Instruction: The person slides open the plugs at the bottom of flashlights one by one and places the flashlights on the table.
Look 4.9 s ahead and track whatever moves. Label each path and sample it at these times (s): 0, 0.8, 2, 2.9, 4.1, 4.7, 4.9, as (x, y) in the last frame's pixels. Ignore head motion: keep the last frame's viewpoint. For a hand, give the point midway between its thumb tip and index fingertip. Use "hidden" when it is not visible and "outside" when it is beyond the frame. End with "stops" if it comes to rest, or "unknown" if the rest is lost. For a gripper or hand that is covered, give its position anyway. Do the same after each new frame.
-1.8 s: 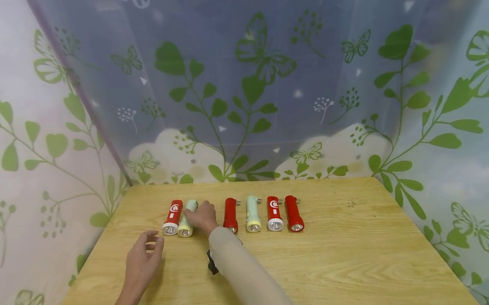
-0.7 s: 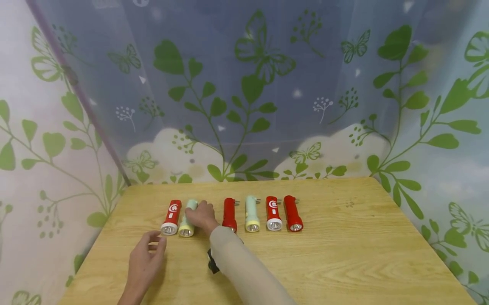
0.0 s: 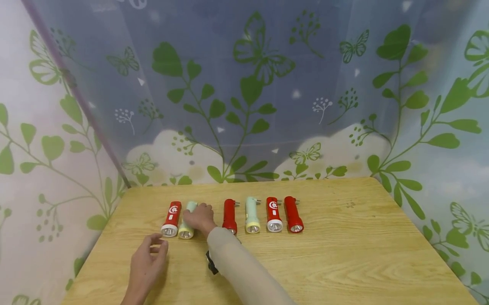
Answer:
pale green flashlight: (188, 219) (197, 219) (198, 209) (217, 197) (236, 195) (242, 199) (242, 201)
left hand: (168, 232) (168, 231) (173, 225) (184, 218) (210, 198) (226, 191) (229, 189)
right hand: (197, 207) (199, 212) (200, 203) (218, 187) (236, 183) (242, 186) (243, 188)

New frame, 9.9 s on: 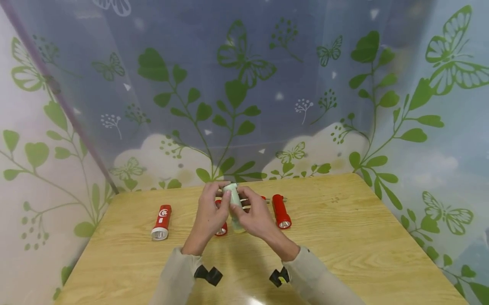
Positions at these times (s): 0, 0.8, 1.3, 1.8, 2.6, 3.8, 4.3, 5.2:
pale green flashlight: (235, 207) (236, 206) (235, 208) (233, 206) (224, 198) (206, 201) (201, 206) (199, 214)
left hand: (232, 187) (234, 186) (232, 186) (230, 181) (215, 191) (207, 202) (202, 205) (197, 210)
right hand: (231, 196) (232, 197) (231, 198) (231, 194) (224, 186) (207, 191) (204, 197) (199, 205)

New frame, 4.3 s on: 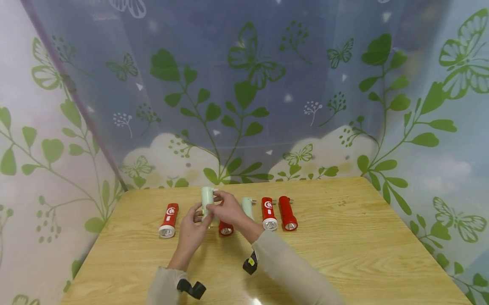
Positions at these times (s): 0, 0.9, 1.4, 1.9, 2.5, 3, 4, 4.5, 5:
pale green flashlight: (208, 205) (205, 213) stops
left hand: (209, 205) (204, 210) (206, 209) (206, 210) (206, 209) (204, 209) (190, 202) (175, 202) (173, 207)
right hand: (211, 196) (206, 204) (209, 202) (207, 203) (204, 207) (210, 197) (242, 194) (253, 218) (260, 231)

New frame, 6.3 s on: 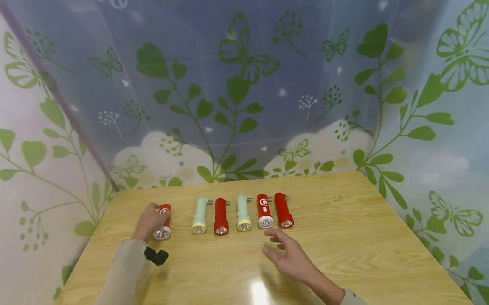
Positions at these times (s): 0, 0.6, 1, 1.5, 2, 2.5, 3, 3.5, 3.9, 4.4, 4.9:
red and white flashlight: (164, 221) (162, 221) (163, 213) (178, 206) (196, 208) (211, 209) (222, 209) (227, 210) stops
left hand: (167, 207) (166, 208) (166, 201) (180, 191) (198, 192) (214, 193) (224, 193) (230, 194) stops
right hand: (261, 236) (262, 236) (268, 226) (272, 213) (267, 200) (248, 190) (232, 186) (226, 188) stops

